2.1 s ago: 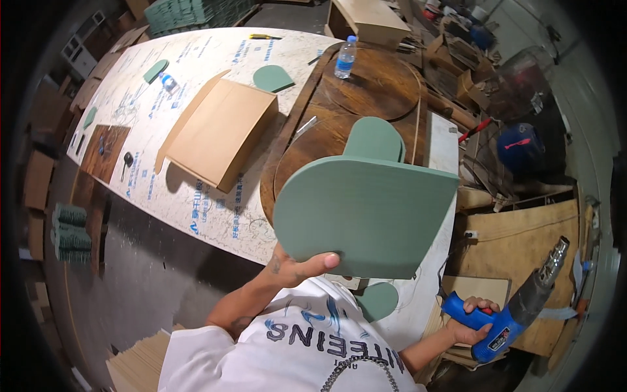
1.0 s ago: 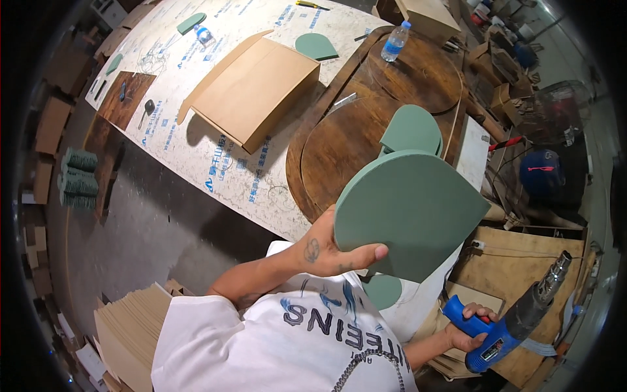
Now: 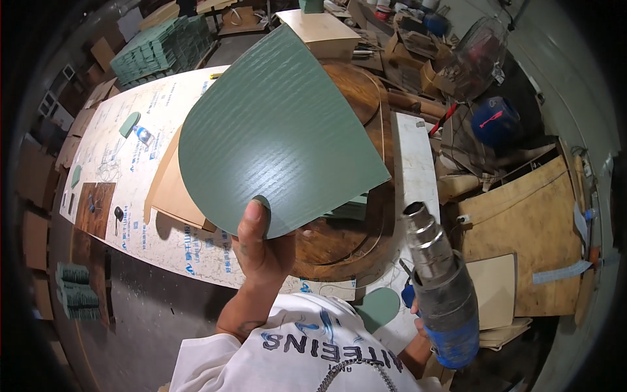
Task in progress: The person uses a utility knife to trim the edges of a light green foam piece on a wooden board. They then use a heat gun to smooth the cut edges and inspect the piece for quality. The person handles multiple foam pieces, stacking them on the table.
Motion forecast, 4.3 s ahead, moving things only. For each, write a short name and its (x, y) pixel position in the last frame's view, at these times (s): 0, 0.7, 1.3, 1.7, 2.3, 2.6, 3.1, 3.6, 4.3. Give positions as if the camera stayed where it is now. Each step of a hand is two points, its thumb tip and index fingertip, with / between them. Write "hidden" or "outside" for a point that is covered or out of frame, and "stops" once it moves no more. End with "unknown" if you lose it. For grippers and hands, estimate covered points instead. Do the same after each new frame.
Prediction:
light green arch-shaped panel: (277, 137) (278, 149) (281, 150) (275, 149) (269, 151) (268, 150) (263, 151) (258, 152) (267, 149)
blue heat gun: (443, 294) (429, 291) (426, 296) (426, 295) (422, 294) (426, 290) hidden hidden (433, 288)
left hand: (238, 200)/(258, 174) (242, 206)/(265, 188) (242, 205)/(268, 188) (237, 207)/(264, 189) (234, 210)/(260, 189) (234, 211)/(260, 187) (228, 212)/(253, 190) (223, 211)/(251, 187) (233, 205)/(260, 182)
right hand: (417, 305)/(436, 293) (426, 294)/(447, 283) (425, 293)/(445, 284) (424, 292)/(442, 283) (436, 281)/(421, 280) (455, 296)/(451, 289) unknown

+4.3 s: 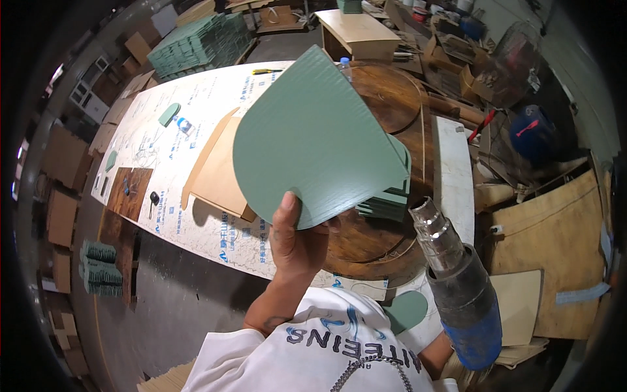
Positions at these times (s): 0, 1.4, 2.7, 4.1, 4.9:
light green arch-shaped panel: (315, 141) (301, 152) (374, 234) (283, 262) (279, 254)
blue heat gun: (460, 292) (446, 289) (318, 218) stops
left hand: (278, 193)/(306, 173) (261, 198)/(286, 183) (324, 234)/(351, 228) (279, 223)/(289, 224) (274, 219)/(285, 219)
right hand: (472, 298)/(494, 291) (445, 292)/(457, 282) (380, 235)/(418, 193) (294, 299)/(307, 246) (293, 281)/(303, 241)

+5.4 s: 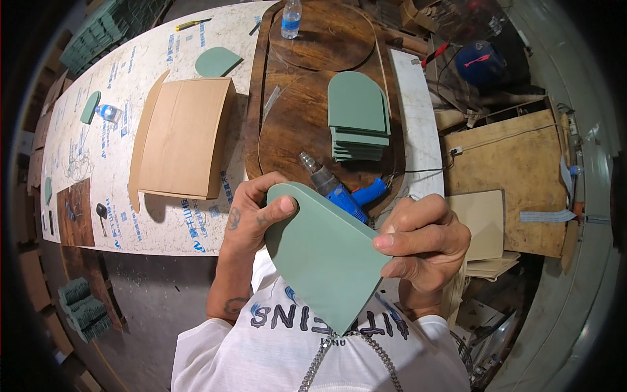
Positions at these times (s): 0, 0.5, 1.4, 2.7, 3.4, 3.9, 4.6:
light green arch-shaped panel: (327, 252) (329, 252) (353, 256) (389, 167) (396, 172) (384, 176) (374, 176)
left hand: (291, 203)/(294, 196) (280, 206)/(287, 198) (356, 263)/(361, 204) (352, 240)/(342, 174) (338, 250)/(327, 206) (327, 252)/(314, 212) (321, 256)/(295, 222)
right hand: (379, 282)/(384, 246) (388, 305)/(414, 189) (356, 269)/(361, 222) (377, 221)/(372, 185) (370, 229)/(364, 198) (356, 232)/(350, 201) (341, 233)/(334, 201)

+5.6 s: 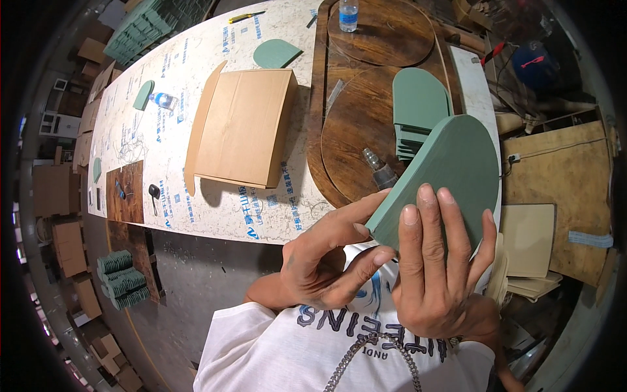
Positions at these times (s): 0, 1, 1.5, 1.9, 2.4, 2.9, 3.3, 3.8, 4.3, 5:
light green arch-shaped panel: (444, 186) (397, 254) (393, 275) (394, 282) (397, 284) (406, 273) (411, 287) (413, 285) (406, 279) (394, 158)
left hand: (386, 259)/(367, 227) (395, 225)/(416, 193) (378, 245)/(414, 233) (400, 271)/(407, 230) (425, 276)/(423, 244) (440, 283)/(437, 249) (441, 273)/(436, 247) (444, 269)/(441, 245) (440, 271)/(423, 242) (365, 152)/(356, 182)
right hand: (412, 239)/(409, 207) (418, 269)/(425, 225) (413, 293)/(424, 236) (411, 296)/(422, 244) (417, 297)/(428, 248) (430, 296)/(442, 249) (431, 296)/(439, 248) (434, 291)/(439, 245) (428, 281)/(436, 241) (374, 257)/(384, 193)

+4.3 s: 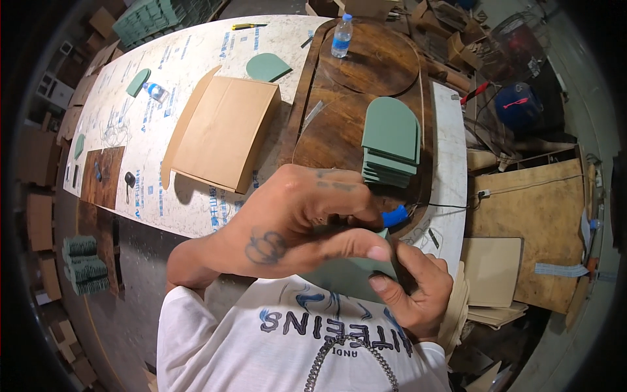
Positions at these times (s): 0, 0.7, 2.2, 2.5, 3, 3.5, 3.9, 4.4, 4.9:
light green arch-shaped panel: (351, 271) (351, 167) (393, 236) (405, 230) (375, 222) (354, 218) (336, 210) (333, 176) (325, 183)
left hand: (380, 261)/(365, 235) (325, 158)/(316, 185) (342, 154)/(351, 160) (330, 161)/(351, 184) (302, 195)/(323, 191) (280, 211)/(299, 196) (289, 225)/(303, 208) (302, 204)/(327, 180) (238, 172)/(263, 156)
right hand: (373, 280)/(383, 243) (325, 256)/(338, 196) (470, 267)/(455, 239) (478, 267)/(475, 242) (488, 235)/(441, 198) (486, 230)/(424, 193) (479, 209)/(414, 176) (371, 214)/(371, 178) (405, 227)/(372, 192)

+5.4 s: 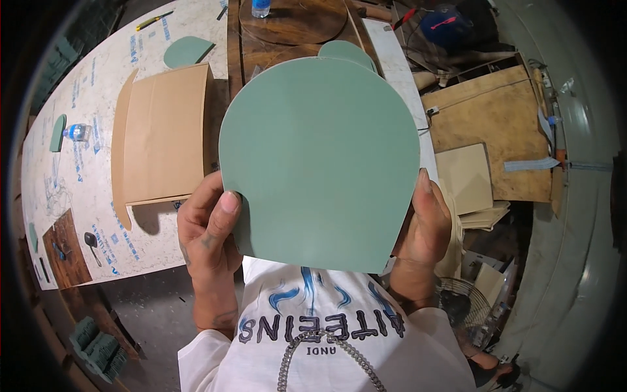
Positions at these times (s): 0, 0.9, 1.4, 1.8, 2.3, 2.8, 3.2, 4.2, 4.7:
light green arch-shaped panel: (319, 165) (338, 173) (331, 175) (268, 159) (255, 192) (263, 215) (263, 208) (357, 152) (379, 155)
blue heat gun: hidden hidden hidden (361, 164) (361, 164) (350, 150) (329, 132) (497, 104) (477, 117)
left hand: (224, 195)/(242, 167) (243, 228)/(272, 189) (237, 221)/(261, 186) (231, 206)/(248, 172) (196, 209)/(202, 180) (202, 237)/(207, 196) (201, 240)/(200, 195) (302, 187)/(290, 153) (346, 189)/(315, 157)
right hand: (431, 176)/(390, 159) (437, 173)/(401, 147) (429, 185)/(394, 171) (345, 172)/(328, 176) (329, 173)/(344, 144) (375, 171)/(360, 150) (381, 177)/(372, 159) (504, 130)/(505, 130) (469, 135)/(477, 117)

